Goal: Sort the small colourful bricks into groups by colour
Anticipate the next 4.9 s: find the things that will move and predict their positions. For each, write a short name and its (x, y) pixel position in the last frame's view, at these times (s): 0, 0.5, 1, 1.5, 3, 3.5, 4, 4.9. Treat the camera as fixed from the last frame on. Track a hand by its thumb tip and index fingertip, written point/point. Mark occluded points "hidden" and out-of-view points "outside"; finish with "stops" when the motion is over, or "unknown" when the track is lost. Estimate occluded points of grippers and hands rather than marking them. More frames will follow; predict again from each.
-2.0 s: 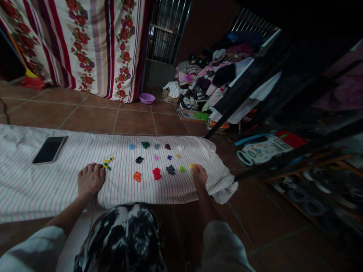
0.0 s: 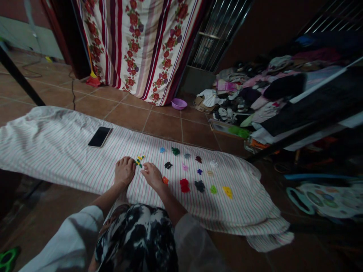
small dark green brick: (141, 166) (141, 165) (143, 165) (175, 152) hidden hidden hidden hidden
right hand: (143, 171)/(143, 167) (143, 168)/(142, 167) (145, 167)/(144, 167) (175, 156)/(174, 154) unknown

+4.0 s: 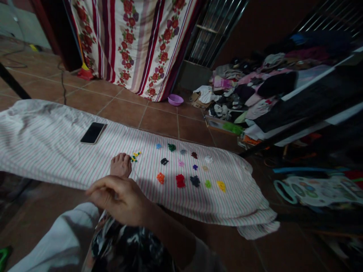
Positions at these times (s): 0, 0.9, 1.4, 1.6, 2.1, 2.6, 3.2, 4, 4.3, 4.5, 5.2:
small dark green brick: (138, 154) (138, 154) (138, 153) (140, 153) (173, 148) (174, 149) hidden hidden hidden hidden hidden
small dark green brick: hidden (136, 161) (136, 161) (136, 161) (136, 161) (136, 161) (136, 161) (135, 161) (140, 160) (148, 156) (175, 147)
right hand: (93, 194)/(89, 190) (142, 155)/(138, 153) (140, 155)/(138, 153) (142, 154)/(140, 153) (174, 150)/(173, 148) (176, 151)/(174, 149) (161, 151)/(162, 153) (136, 162)/(136, 161) (140, 161)/(139, 160) (149, 158)/(147, 156) (177, 148)/(175, 145)

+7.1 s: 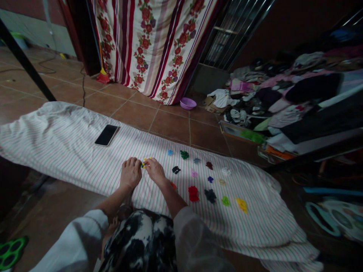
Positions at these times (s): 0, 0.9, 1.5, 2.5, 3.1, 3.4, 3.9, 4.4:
small dark green brick: (144, 165) (145, 164) (154, 161) hidden (188, 156) hidden hidden hidden
right hand: (147, 165)/(143, 164) (146, 167)/(144, 164) (156, 163)/(155, 161) unknown

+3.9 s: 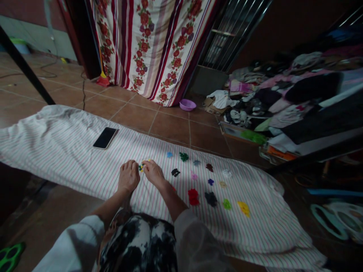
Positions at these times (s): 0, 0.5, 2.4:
small dark green brick: (141, 168) (142, 168) (182, 158)
right hand: (145, 167)/(141, 164) (145, 166)/(142, 164) (182, 163)/(180, 157)

